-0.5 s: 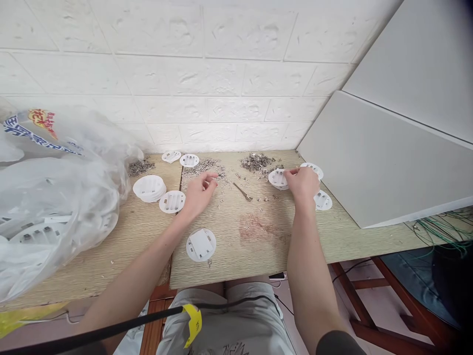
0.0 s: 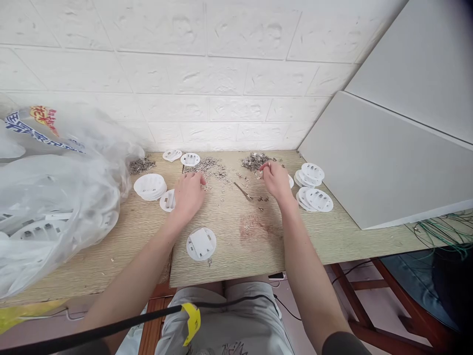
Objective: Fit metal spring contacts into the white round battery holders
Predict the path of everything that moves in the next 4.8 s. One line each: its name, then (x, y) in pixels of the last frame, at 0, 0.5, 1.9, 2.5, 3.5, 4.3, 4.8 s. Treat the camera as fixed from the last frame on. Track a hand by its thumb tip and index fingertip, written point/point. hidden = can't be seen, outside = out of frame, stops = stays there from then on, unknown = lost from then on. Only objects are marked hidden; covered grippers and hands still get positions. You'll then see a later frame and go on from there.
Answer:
white round battery holder: (171, 200) (173, 198) (211, 190) (212, 190) (211, 183) (215, 184) (219, 184)
left hand: (195, 189)/(204, 186) (189, 190)/(196, 187) (204, 183)/(215, 179) (211, 188)/(214, 182) (208, 180)/(212, 174) (212, 181)/(213, 176) (218, 187)/(211, 179)
right hand: (267, 167)/(259, 171) (259, 183)/(248, 184) (254, 185)/(245, 183) (255, 183)/(243, 182) (244, 180)/(250, 179) (249, 178)/(247, 180) (235, 176)/(234, 175)

